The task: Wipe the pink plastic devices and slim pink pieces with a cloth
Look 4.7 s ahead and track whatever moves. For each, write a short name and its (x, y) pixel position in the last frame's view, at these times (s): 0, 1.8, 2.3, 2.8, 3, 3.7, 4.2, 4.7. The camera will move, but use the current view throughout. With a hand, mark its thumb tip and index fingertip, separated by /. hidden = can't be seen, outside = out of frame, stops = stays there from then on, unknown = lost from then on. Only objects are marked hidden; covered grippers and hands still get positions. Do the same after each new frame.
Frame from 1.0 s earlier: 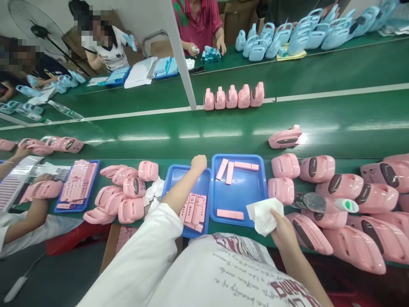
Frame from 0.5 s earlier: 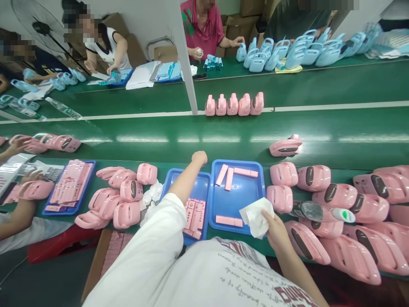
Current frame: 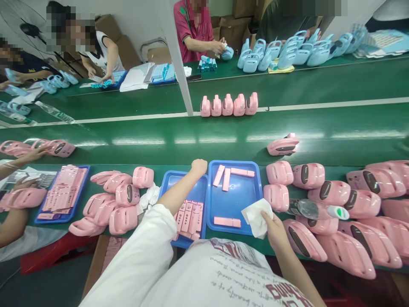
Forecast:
white cloth: (257, 217) (271, 236) (287, 204) (244, 265) (267, 220) (247, 222) (248, 215) (257, 227)
slim pink plastic piece: hidden (232, 222) (237, 226) (234, 226) (233, 226) (240, 197) (237, 181) (237, 181)
left hand: (207, 169)/(204, 166) (223, 210)/(255, 220) (236, 223)/(264, 225) (229, 206)/(253, 219) (231, 214)/(258, 227) (210, 220)/(205, 208) (198, 218)/(196, 212) (193, 199)/(192, 194)
right hand: (260, 211)/(256, 208) (273, 256)/(260, 227) (307, 201)/(291, 190) (251, 289)/(232, 271) (277, 224)/(260, 207) (239, 206)/(240, 210) (244, 206)/(243, 204) (256, 217)/(253, 212)

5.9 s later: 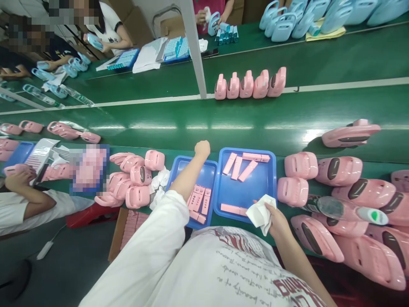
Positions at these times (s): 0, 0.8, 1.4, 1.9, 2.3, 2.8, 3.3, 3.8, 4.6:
white cloth: (261, 213) (259, 205) (283, 216) (300, 235) (283, 234) (279, 234) (284, 232) (276, 236) (285, 235)
slim pink plastic piece: hidden (204, 150) (249, 222) hidden hidden hidden (219, 226) (237, 237) (236, 252)
right hand: (262, 203)/(260, 199) (264, 199)/(263, 194) (292, 212)/(289, 197) (306, 231)/(308, 224) (287, 230)/(288, 222) (282, 228)/(282, 221) (290, 228)/(292, 222) (285, 236)/(280, 223) (297, 237)/(290, 220)

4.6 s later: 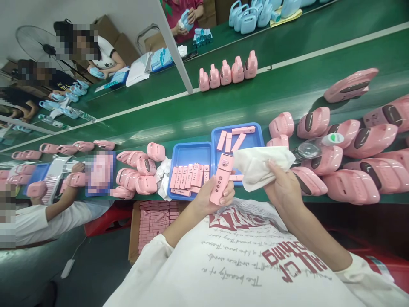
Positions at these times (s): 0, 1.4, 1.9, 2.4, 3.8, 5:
white cloth: (261, 165) (272, 155) (268, 122) (245, 108) (228, 123) (225, 178)
slim pink plastic piece: (221, 179) (223, 195) (205, 174) (198, 158) (195, 159) (216, 163)
rounded pink plastic device: (278, 142) (278, 147) (256, 122) (237, 109) (250, 105) (250, 105)
slim pink plastic piece: (243, 130) (243, 130) (243, 130) (243, 130) (231, 110) (233, 114)
left hand: (216, 173)/(236, 176) (223, 197)/(222, 197) (206, 176)/(206, 175) (185, 152)/(197, 156) (181, 154)/(191, 152) (205, 156)/(216, 163)
right hand: (267, 160)/(264, 155) (276, 146)/(283, 138) (263, 113)/(265, 111) (243, 102)/(249, 97) (223, 120)/(225, 123) (231, 179)/(221, 178)

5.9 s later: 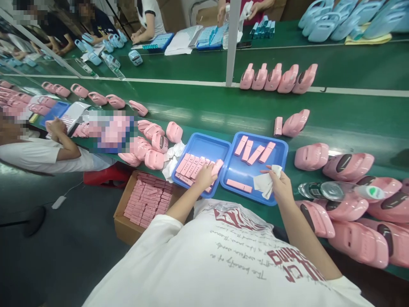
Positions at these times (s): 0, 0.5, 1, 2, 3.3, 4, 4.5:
white cloth: (266, 182) (269, 195) (268, 197) (268, 186) (268, 189) (267, 180) (240, 180)
slim pink plastic piece: (217, 168) hidden hidden (247, 189) hidden (234, 181) (228, 205)
left hand: (215, 176)/(213, 165) (230, 203)/(226, 200) unknown
right hand: (268, 171)/(265, 167) (271, 183)/(268, 180) (270, 185)/(267, 182) (274, 182)/(273, 180) (272, 184)/(275, 182) (281, 175)/(276, 172) (231, 204)/(223, 194)

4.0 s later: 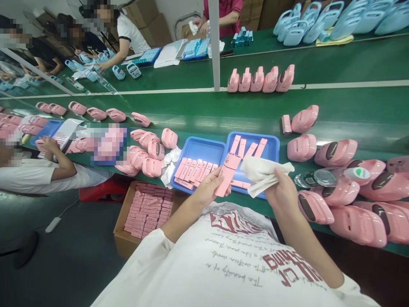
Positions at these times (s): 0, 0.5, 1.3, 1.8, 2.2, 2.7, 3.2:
white cloth: (262, 174) (236, 175) (269, 177) (255, 188) (264, 180) (252, 167) (247, 165)
slim pink plastic piece: (228, 174) (224, 196) (244, 176) (250, 171) (266, 166) (265, 153) (265, 153)
slim pink plastic piece: hidden hidden hidden hidden (213, 176) (216, 170) (236, 183)
left hand: (225, 175)/(233, 170) (213, 161)/(248, 173) (249, 193)/(251, 166) (249, 180)/(248, 167) (211, 176)/(206, 169) (217, 174)/(216, 171) (238, 170)/(242, 184)
right hand: (274, 167)/(269, 165) (230, 200)/(221, 191) (281, 160)/(271, 159) (254, 175)/(250, 171) (261, 166)/(265, 167) (258, 159)/(255, 154) (251, 177)/(243, 163)

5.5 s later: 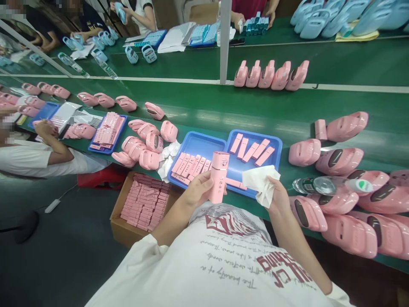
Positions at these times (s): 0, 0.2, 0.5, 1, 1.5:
white cloth: (261, 182) (260, 184) (262, 186) (263, 187) (285, 201)
slim pink plastic piece: (219, 177) (218, 177) (221, 179) (218, 181) (216, 192)
left hand: (214, 179)/(222, 178) (215, 179)/(228, 176) (219, 180)/(233, 183) (213, 177)/(231, 181) (217, 198)/(215, 194)
right hand: (265, 178)/(265, 174) (265, 180)/(266, 175) (267, 182)/(266, 178) (267, 183)/(266, 177) (283, 193)/(283, 188)

